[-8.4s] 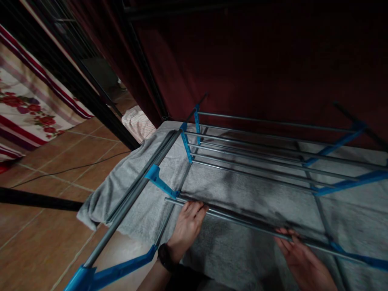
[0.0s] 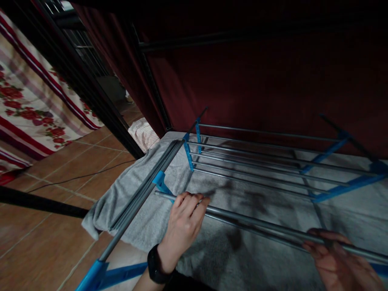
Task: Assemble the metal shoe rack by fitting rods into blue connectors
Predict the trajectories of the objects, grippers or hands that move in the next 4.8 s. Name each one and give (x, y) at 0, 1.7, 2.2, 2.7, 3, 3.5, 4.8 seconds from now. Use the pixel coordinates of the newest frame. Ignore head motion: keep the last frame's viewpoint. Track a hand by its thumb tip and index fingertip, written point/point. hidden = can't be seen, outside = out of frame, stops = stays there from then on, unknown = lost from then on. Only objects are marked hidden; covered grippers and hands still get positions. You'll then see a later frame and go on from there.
gray metal rod: (253, 222) (264, 217) (265, 216) (245, 214) (246, 216) (241, 214) (246, 213)
right hand: (328, 246)/(325, 244) (339, 237)/(323, 228) (343, 239)/(325, 229) (290, 262)/(279, 248) (281, 235)/(259, 215) (289, 238)/(260, 215) (298, 237)/(266, 215)

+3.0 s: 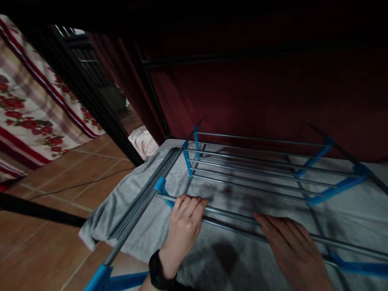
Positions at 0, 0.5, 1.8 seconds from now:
left hand: (200, 207)/(209, 201) (160, 215)/(158, 192) (164, 196)/(171, 179)
right hand: (274, 234)/(253, 216) (283, 238)/(254, 216) (291, 237)/(260, 216)

